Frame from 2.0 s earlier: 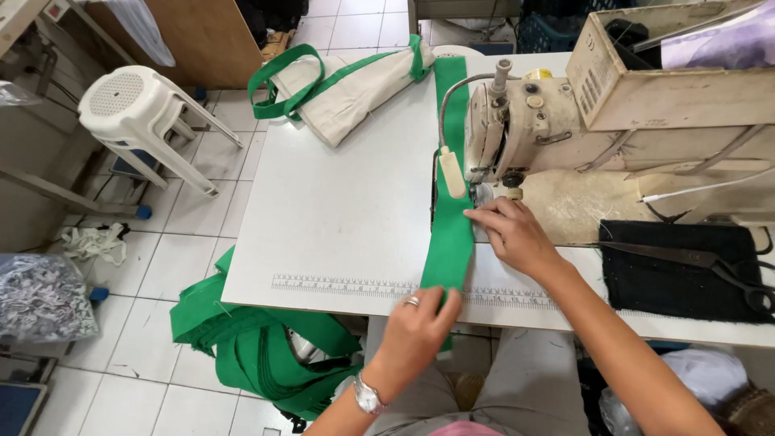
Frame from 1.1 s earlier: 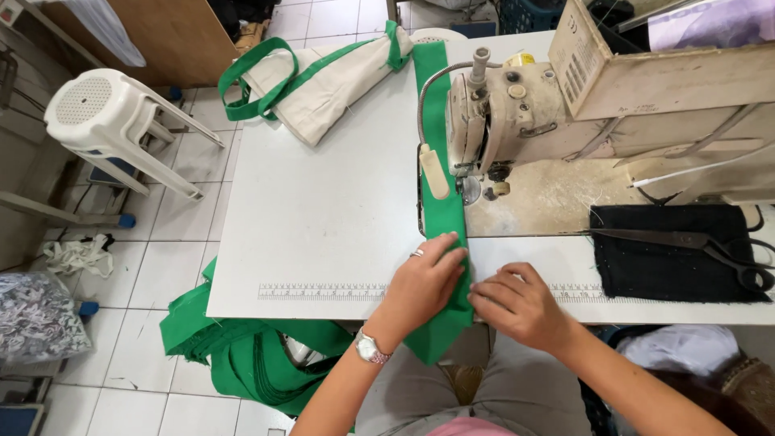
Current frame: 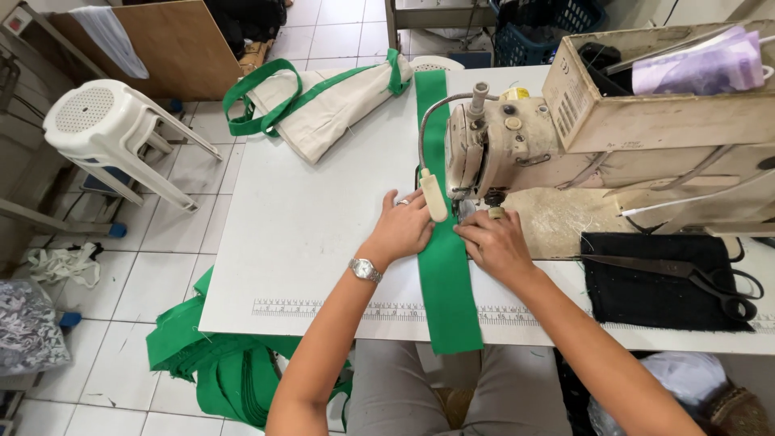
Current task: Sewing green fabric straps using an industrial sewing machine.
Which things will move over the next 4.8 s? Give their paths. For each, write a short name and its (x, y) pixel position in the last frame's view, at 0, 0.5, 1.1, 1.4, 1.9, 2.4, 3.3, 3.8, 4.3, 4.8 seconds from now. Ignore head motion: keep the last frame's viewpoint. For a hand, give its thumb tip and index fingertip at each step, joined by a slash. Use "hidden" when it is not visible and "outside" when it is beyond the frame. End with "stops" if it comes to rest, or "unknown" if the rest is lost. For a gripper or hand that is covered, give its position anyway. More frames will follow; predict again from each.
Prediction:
green fabric strap: (441, 225) (436, 237) (432, 236) (433, 238) (438, 218) (427, 161) (433, 146) (430, 174) (439, 156) (439, 156)
left hand: (432, 227)/(436, 208) (452, 351)/(460, 338) (411, 316)/(424, 312) (429, 312)/(438, 295) (441, 285)/(456, 265) (441, 246)/(451, 234) (432, 237)/(446, 227) (433, 258)/(443, 236) (296, 337)/(273, 348) (267, 360)/(271, 351)
right hand: (462, 234)/(460, 234) (474, 245)/(452, 229) (430, 284)/(423, 283) (455, 311)/(451, 310) (469, 312)/(463, 303) (454, 258)/(456, 255) (465, 241)/(462, 230) (497, 262)/(491, 244) (545, 250)/(539, 234) (523, 276)/(521, 250)

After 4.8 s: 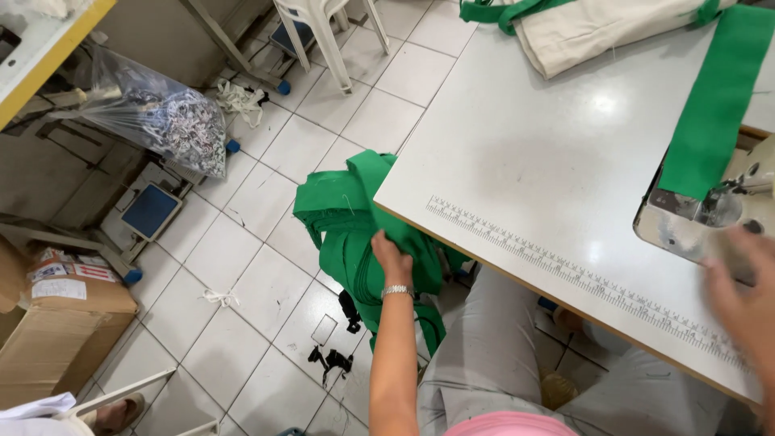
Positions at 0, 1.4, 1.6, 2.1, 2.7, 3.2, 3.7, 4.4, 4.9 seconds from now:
green fabric strap: (366, 248) (536, 318) (551, 322) (593, 321) (584, 289) (598, 261) (608, 254) (612, 232) (630, 204)
left hand: (381, 231)/(385, 225) (482, 265)/(483, 235) (481, 267)/(480, 256) (537, 271)/(561, 246) (594, 208)/(596, 214) (646, 204)/(640, 203) (651, 228)/(660, 200) (654, 190)/(655, 162) (652, 248)/(650, 216)
right hand: (714, 258)/(731, 229) (609, 362)/(603, 359) (640, 360)/(630, 350) (648, 371)/(660, 338) (605, 351)/(601, 342) (587, 334)/(576, 340) (690, 227)/(668, 204) (696, 204)/(673, 184) (703, 202)/(689, 184)

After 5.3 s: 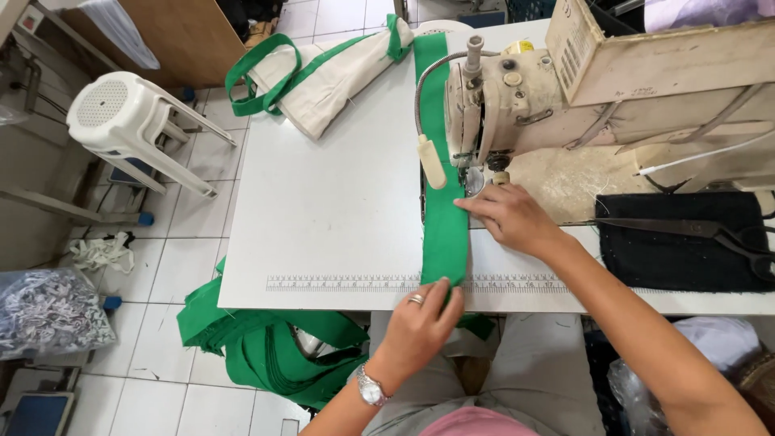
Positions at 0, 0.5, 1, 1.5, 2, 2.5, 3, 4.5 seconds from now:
green fabric strap: (444, 240) (437, 243) (444, 226) (453, 225) (453, 226) (439, 219) (437, 210) (451, 211)
left hand: (452, 300)/(457, 286) (434, 287)/(442, 278) (464, 272)/(466, 249) (461, 234)/(461, 214) (449, 207)/(452, 189) (436, 301)/(441, 289) (427, 271)/(438, 271) (451, 211)/(458, 196)
right hand: (480, 213)/(459, 203) (458, 229)/(451, 224) (463, 266)/(468, 270) (466, 234)/(470, 238) (471, 219)/(465, 213) (470, 214)/(449, 206) (452, 242)/(438, 237) (466, 211)/(468, 214)

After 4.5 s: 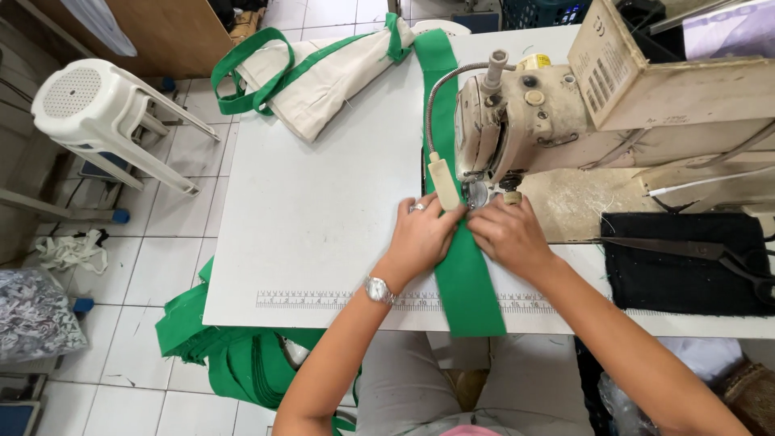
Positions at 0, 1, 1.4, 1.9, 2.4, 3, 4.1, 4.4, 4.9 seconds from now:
left hand: (455, 224)/(463, 209) (424, 316)/(437, 306) (431, 307)/(442, 307) (469, 278)/(478, 262) (457, 237)/(465, 224) (446, 213)/(447, 204) (445, 313)/(457, 300) (470, 273)/(474, 256) (464, 239)/(466, 223)
right hand: (471, 225)/(474, 227) (461, 244)/(446, 245) (444, 265)/(446, 260) (470, 300)/(470, 301) (466, 251)/(469, 250) (468, 226)/(464, 215) (447, 261)/(452, 265) (468, 294)/(468, 295) (464, 245)/(468, 247)

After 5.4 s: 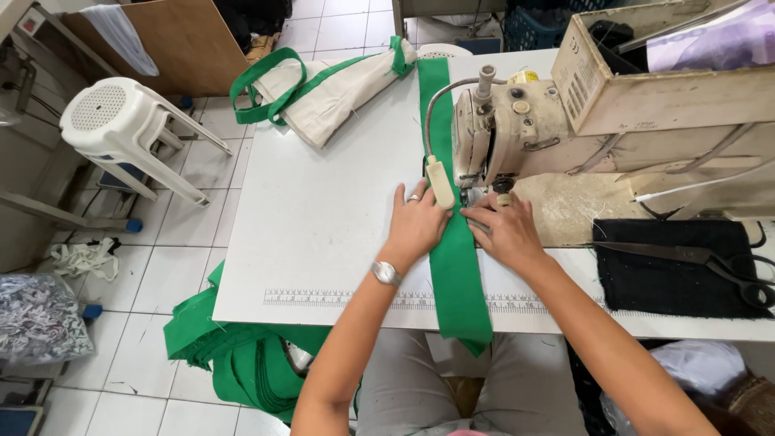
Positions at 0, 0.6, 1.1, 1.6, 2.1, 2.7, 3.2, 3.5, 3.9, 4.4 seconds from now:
left hand: (448, 213)/(448, 197) (425, 301)/(430, 286) (455, 300)/(459, 295) (467, 264)/(466, 247) (456, 225)/(463, 205) (483, 316)/(486, 309) (421, 284)/(434, 281) (443, 292)/(452, 284) (475, 277)/(477, 254) (467, 239)/(470, 221)
right hand: (472, 229)/(467, 217) (471, 224)/(456, 213) (447, 266)/(448, 269) (466, 271)/(467, 272) (473, 224)/(474, 223) (476, 224)/(469, 212) (444, 251)/(435, 247) (445, 263)/(442, 264) (472, 283)/(473, 285) (470, 238)/(473, 240)

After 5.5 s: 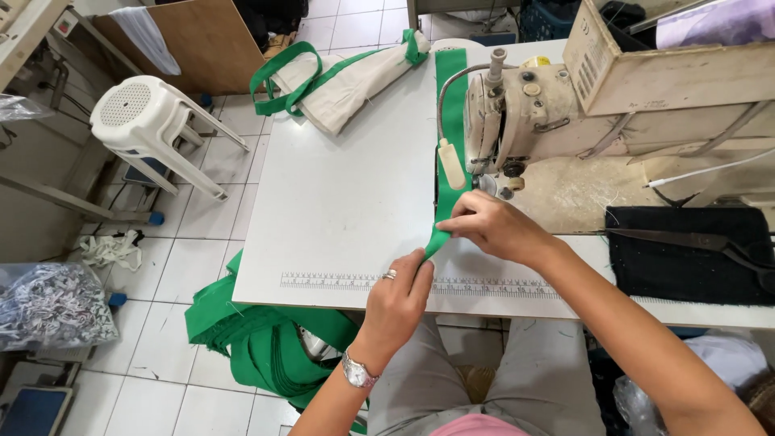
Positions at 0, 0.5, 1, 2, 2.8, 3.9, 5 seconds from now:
green fabric strap: (451, 199) (452, 202) (454, 199) (447, 151) (451, 146) (440, 125) (453, 139)
left hand: (426, 260)/(431, 261) (453, 267)/(462, 239) (467, 236)/(472, 229) (467, 245)/(475, 239) (465, 231)/(469, 226) (451, 193)/(452, 181) (281, 320)/(274, 321)
right hand: (454, 232)/(445, 230) (461, 252)/(464, 253) (474, 244)/(483, 250) (479, 228)/(472, 208) (471, 247)/(473, 246) (479, 227)/(478, 207) (507, 241)/(501, 225)

